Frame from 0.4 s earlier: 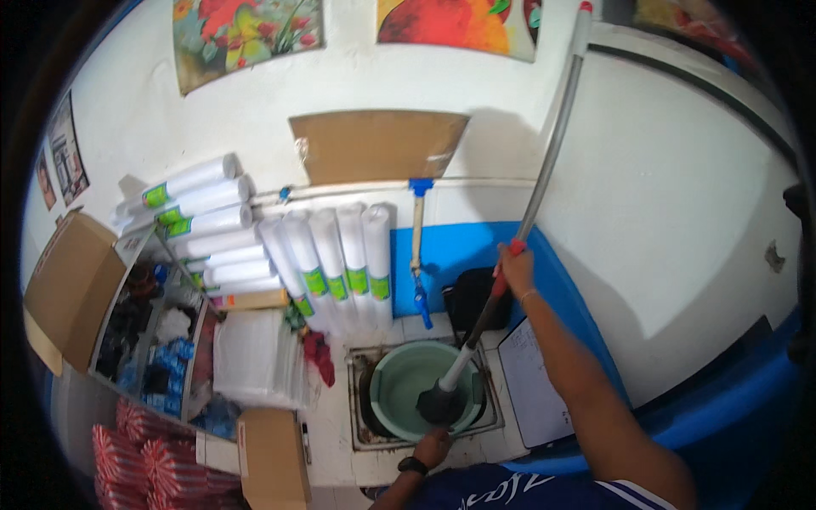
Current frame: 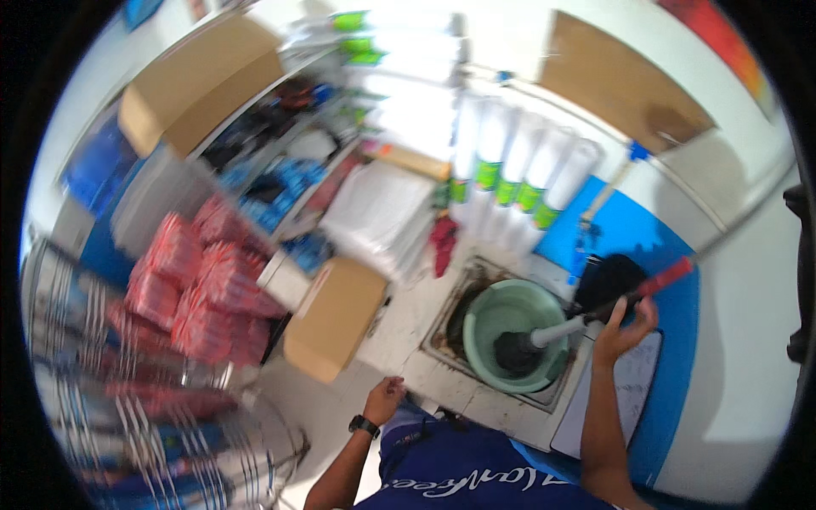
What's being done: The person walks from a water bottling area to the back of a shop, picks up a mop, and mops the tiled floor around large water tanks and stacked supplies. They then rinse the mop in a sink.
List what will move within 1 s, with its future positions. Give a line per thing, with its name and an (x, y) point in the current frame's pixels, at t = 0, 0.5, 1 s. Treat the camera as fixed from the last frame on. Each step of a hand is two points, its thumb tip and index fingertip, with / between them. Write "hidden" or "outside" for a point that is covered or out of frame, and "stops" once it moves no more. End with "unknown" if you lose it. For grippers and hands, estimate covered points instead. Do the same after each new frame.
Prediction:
left hand: (405, 391)/(404, 381) (387, 378)/(412, 367) (320, 468)/(315, 465)
right hand: (617, 302)/(635, 304) (406, 400)/(401, 382) (275, 453)/(270, 460)

